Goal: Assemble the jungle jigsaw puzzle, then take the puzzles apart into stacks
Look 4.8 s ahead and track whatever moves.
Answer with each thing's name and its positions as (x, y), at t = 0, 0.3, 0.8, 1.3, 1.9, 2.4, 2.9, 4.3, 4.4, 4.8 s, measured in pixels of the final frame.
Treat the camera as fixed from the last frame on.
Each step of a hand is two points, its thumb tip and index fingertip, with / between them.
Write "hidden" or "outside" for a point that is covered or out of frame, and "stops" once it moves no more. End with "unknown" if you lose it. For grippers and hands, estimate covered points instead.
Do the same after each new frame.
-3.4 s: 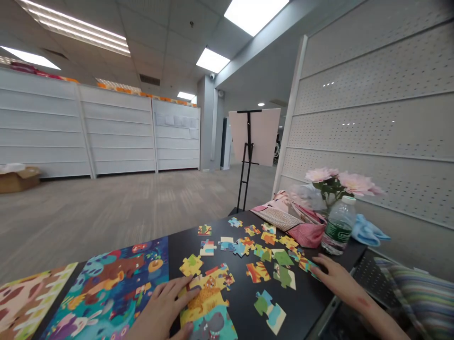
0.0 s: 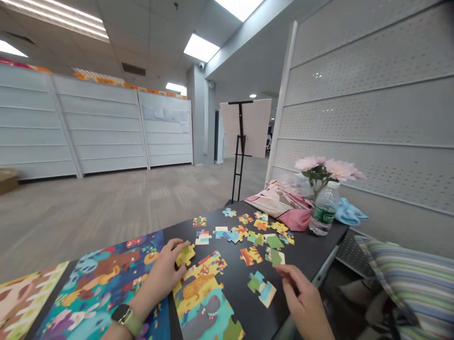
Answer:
yellow puzzle piece with green patch: (185, 255) (187, 256) (189, 253) (190, 252) (189, 249) (202, 277) (205, 288) (210, 267) (220, 271) (225, 277)
yellow and blue puzzle piece: (287, 237) (287, 237) (287, 237) (290, 249) (290, 249) (287, 246) (240, 292) (230, 291) stops
left hand: (181, 262)/(190, 245) (182, 262)/(190, 244) (182, 261)/(194, 250) (182, 262)/(195, 250) (182, 262)/(196, 257) (206, 285)/(206, 274) (212, 318)/(207, 288) (202, 272)/(212, 263) (208, 280)/(218, 266) (217, 290)/(217, 264)
right hand: (283, 278)/(274, 272) (279, 270)/(271, 262) (289, 246)/(288, 243) (294, 252)/(291, 240) (282, 231)/(275, 227) (284, 242)/(285, 236) (240, 283)/(235, 277) (239, 275)/(224, 268) (240, 277)/(229, 261) (238, 295)/(230, 257)

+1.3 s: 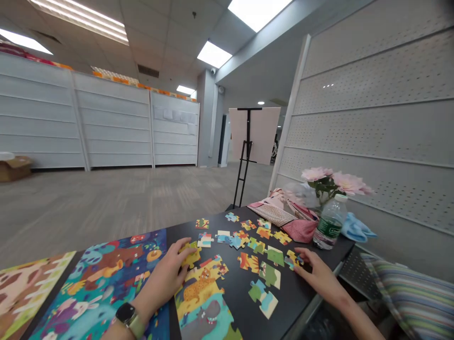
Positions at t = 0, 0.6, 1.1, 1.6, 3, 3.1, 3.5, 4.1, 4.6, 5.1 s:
yellow puzzle piece with green patch: (192, 253) (191, 251) (204, 280) (205, 291) (212, 271) (222, 276) (226, 282) (255, 317) (252, 304) (266, 291)
yellow and blue puzzle piece: (293, 260) (293, 261) (290, 257) (240, 299) (230, 297) stops
left hand: (184, 263)/(197, 252) (184, 263)/(197, 259) (207, 288)/(208, 277) (211, 323)/(207, 292) (204, 275)/(214, 267) (210, 284)/(220, 270) (218, 295)/(218, 268) (219, 323)/(233, 302) (219, 321)/(233, 306) (217, 310)/(228, 302)
right hand: (296, 264)/(294, 251) (285, 241)/(278, 236) (287, 252)/(288, 247) (240, 290)/(236, 283) (240, 282)/(225, 273) (241, 283)/(231, 266) (238, 302)/(232, 262) (263, 337)/(251, 310) (260, 315)/(249, 299) (266, 262)/(262, 257)

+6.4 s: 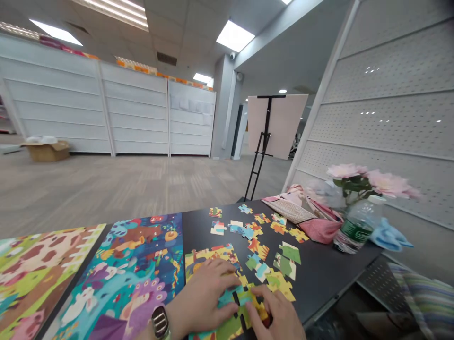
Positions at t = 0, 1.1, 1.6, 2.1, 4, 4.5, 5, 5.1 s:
yellow puzzle piece with green patch: (281, 285) (277, 288) (264, 293) (260, 297) (262, 298) (265, 297) stops
green and yellow puzzle piece: (250, 303) (250, 315) (250, 315) (250, 315) hidden hidden hidden hidden
left hand: (237, 313)/(244, 290) (242, 313)/(239, 305) (245, 323)/(240, 297) (247, 319)/(260, 304) (247, 319)/(263, 308) (250, 317)/(255, 305) (249, 311)/(255, 302) (248, 311)/(256, 302)
right hand: (249, 299)/(252, 296) (283, 301)/(279, 285) (278, 312)/(262, 305) (274, 308)/(260, 308) (284, 303)/(271, 285) (262, 283)/(251, 270) (245, 230)/(238, 225) (230, 226)/(224, 219)

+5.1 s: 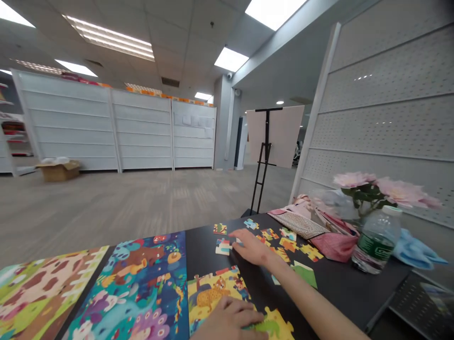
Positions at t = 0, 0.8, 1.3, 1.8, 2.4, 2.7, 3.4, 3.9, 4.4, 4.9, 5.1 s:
green corner puzzle piece with cream border: (302, 292) (302, 292) (302, 292) (307, 297) (280, 290) (215, 265) (203, 266) (203, 272) (206, 270) stops
pink, blue and cream puzzle piece: (223, 246) (224, 252) (224, 254) (221, 255) (221, 255) (221, 255) (221, 254) (221, 255) (244, 227) (226, 247) (228, 249)
right hand: (236, 245)/(229, 238) (227, 260)/(218, 245) (226, 262)/(220, 248) (306, 273)/(302, 266) (279, 276)/(273, 275) (223, 255)/(215, 247) (227, 255)/(222, 247) (226, 261)/(219, 244) (249, 225)/(248, 215) (231, 243)/(228, 238) (233, 245)/(231, 241)

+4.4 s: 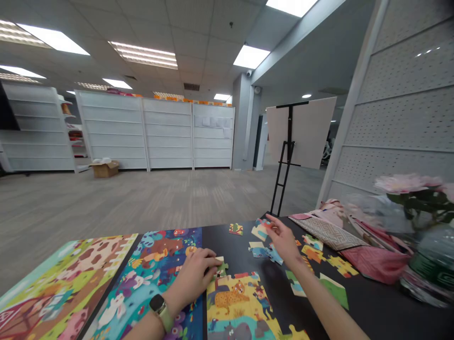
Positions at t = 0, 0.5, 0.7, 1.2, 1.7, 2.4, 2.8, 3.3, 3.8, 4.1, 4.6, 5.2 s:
pink, blue and cream puzzle piece: (260, 230) (242, 248) (244, 250) (244, 252) (243, 251) (242, 251) (242, 251) (242, 250) (241, 252) (241, 252) (244, 255) (244, 262)
left hand: (216, 268)/(224, 266) (217, 267)/(226, 269) (218, 272)/(225, 270) (218, 274)/(222, 273) (217, 272)/(222, 274) (218, 270)/(220, 273) (212, 267)/(219, 274) (209, 267)/(219, 268) (214, 268)/(219, 271) stops
right hand: (266, 227)/(265, 217) (246, 244)/(244, 239) (249, 246)/(246, 242) (261, 236)/(259, 234) (248, 253)/(239, 240) (246, 247)/(244, 245) (246, 247)/(244, 244) (247, 249)/(245, 244) (247, 255)/(238, 236) (247, 255)/(240, 238) (249, 252)/(244, 243) (246, 256)/(248, 254)

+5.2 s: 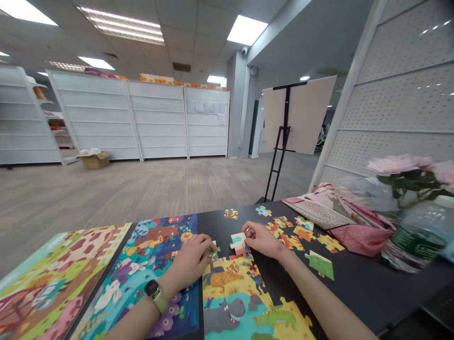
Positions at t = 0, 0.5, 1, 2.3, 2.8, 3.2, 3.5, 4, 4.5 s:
green, orange and cream puzzle piece: (304, 224) (304, 224) (304, 224) (304, 224) (306, 223) (281, 221) (256, 220) (224, 245) (221, 248)
right hand: (241, 238)/(242, 236) (244, 242)/(242, 237) (242, 250)/(238, 248) (256, 230)/(259, 232) (305, 202)/(305, 201) unknown

